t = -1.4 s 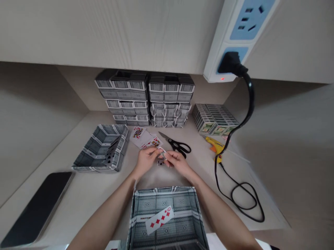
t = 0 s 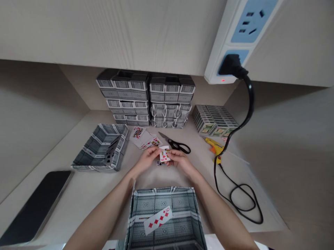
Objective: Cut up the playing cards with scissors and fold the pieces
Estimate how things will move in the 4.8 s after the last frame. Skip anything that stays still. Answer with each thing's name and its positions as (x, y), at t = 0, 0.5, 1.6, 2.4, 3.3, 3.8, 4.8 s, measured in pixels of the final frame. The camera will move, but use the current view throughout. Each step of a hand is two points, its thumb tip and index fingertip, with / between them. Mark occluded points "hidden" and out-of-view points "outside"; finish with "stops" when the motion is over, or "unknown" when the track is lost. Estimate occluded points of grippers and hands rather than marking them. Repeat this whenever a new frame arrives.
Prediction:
black-handled scissors: (175, 144) (175, 144) (174, 145) (173, 148) (162, 159) stops
red face card piece: (164, 154) (163, 153) (158, 145) (148, 138) (148, 143) stops
left hand: (162, 151)/(163, 154) (164, 155)/(162, 156) (158, 145)/(157, 151) (149, 141)/(149, 143) (146, 141)/(149, 150) stops
right hand: (168, 155)/(166, 157) (164, 156)/(167, 163) (181, 150)/(179, 147) (172, 154)/(173, 147) (166, 160)/(162, 165) (167, 158)/(158, 164) (167, 158)/(158, 162)

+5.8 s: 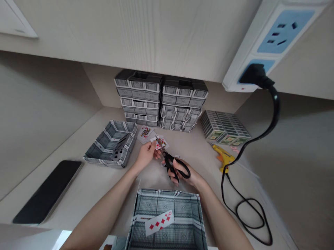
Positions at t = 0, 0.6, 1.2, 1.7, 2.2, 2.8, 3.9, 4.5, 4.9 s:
black-handled scissors: (169, 160) (169, 160) (168, 160) (168, 160) (167, 161) (167, 160) (176, 153) (183, 146) (181, 146)
narrow playing card strip: hidden hidden hidden hidden hidden hidden (155, 140) (150, 138) (153, 147)
left hand: (158, 141)/(158, 149) (157, 141)/(158, 148) (156, 140)/(157, 148) (157, 140)/(157, 148) (157, 140)/(157, 148) (156, 140)/(157, 148) (159, 143)/(160, 151) (156, 142)/(156, 147) (154, 143)/(152, 141)
right hand: (174, 161)/(163, 163) (172, 161)/(163, 163) (170, 162)/(163, 164) (168, 163)/(167, 167) (167, 164)/(165, 167) (167, 164)/(165, 166) (172, 157)/(172, 157) (188, 155)/(188, 144) (188, 154)/(186, 146)

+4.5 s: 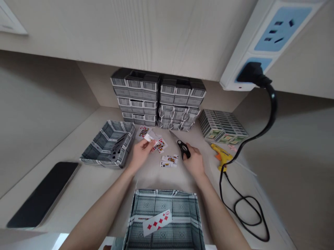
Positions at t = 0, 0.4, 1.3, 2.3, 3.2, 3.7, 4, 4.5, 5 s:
red face card piece: (161, 145) (161, 145) (161, 145) (162, 146) (169, 153) (168, 155) (168, 156) (169, 153) (167, 153)
narrow playing card strip: (148, 138) (152, 147) hidden (172, 160) hidden hidden hidden hidden hidden
left hand: (154, 142)/(154, 146) (152, 142)/(150, 141) (156, 152)/(161, 153) (164, 152)/(164, 143) (170, 157)/(169, 146) (170, 158)/(168, 152) (170, 157)/(168, 152) (170, 155)/(170, 151) (170, 154)/(170, 151)
right hand: (186, 154)/(186, 143) (186, 154)/(185, 145) (185, 153)/(181, 148) (183, 153)/(180, 145) (169, 159)/(169, 148) (168, 160)/(165, 153) (169, 158)/(167, 151) (167, 161)/(164, 160) (166, 160)/(163, 160)

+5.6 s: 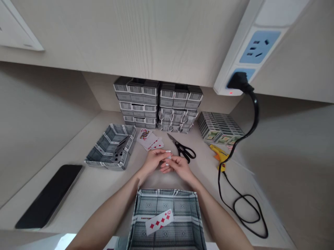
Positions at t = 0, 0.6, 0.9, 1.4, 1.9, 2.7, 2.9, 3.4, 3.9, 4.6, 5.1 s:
left hand: (170, 155)/(169, 153) (170, 155)/(173, 151) (170, 155)/(172, 152) (170, 153)/(172, 151) (170, 153)/(172, 151) (171, 157)/(173, 156) (170, 156)/(171, 156) (169, 154)/(170, 154) (167, 157)/(162, 163) stops
right hand: (167, 161)/(164, 164) (168, 161)/(164, 164) (168, 161)/(164, 164) (169, 160)/(164, 163) (168, 160)/(166, 166) (166, 160)/(167, 169) (165, 161)/(166, 170) (169, 156)/(170, 165) (169, 158)/(174, 167) (170, 159)/(172, 169) (166, 164)/(166, 160)

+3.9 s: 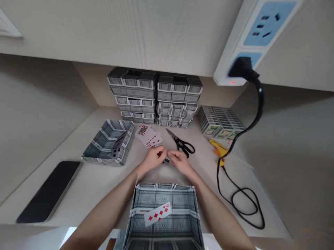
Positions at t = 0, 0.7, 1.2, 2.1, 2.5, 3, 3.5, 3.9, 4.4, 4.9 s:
left hand: (166, 152)/(161, 158) (167, 151)/(161, 159) (167, 148)/(161, 156) (166, 149)/(165, 152) (167, 149)/(167, 151) (168, 151)/(166, 151) (167, 150)/(166, 152) (168, 151)/(165, 155) (166, 147)/(167, 144) (166, 149)/(164, 147)
right hand: (168, 154)/(172, 162) (168, 154)/(170, 164) (165, 159)/(164, 155) (172, 150)/(170, 153) (171, 152)/(170, 156) (168, 154)/(166, 149) (167, 155)/(165, 161) (167, 158)/(169, 167) (168, 153)/(166, 154) (168, 152)/(171, 156)

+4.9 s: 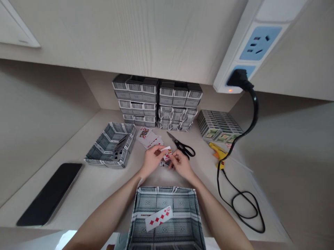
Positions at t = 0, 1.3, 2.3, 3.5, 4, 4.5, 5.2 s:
black-handled scissors: (180, 145) (179, 146) (173, 155) (166, 159) stops
red face card piece: (166, 153) (158, 141) (155, 139) (154, 144) stops
left hand: (167, 151)/(166, 150) (160, 143)/(159, 144) (157, 141)/(157, 143) (151, 142)/(154, 151) stops
right hand: (169, 155)/(172, 159) (184, 149)/(184, 146) (179, 161)/(169, 154) (176, 163)/(163, 164) (176, 163)/(163, 164) (173, 163)/(162, 165) (169, 165)/(167, 168)

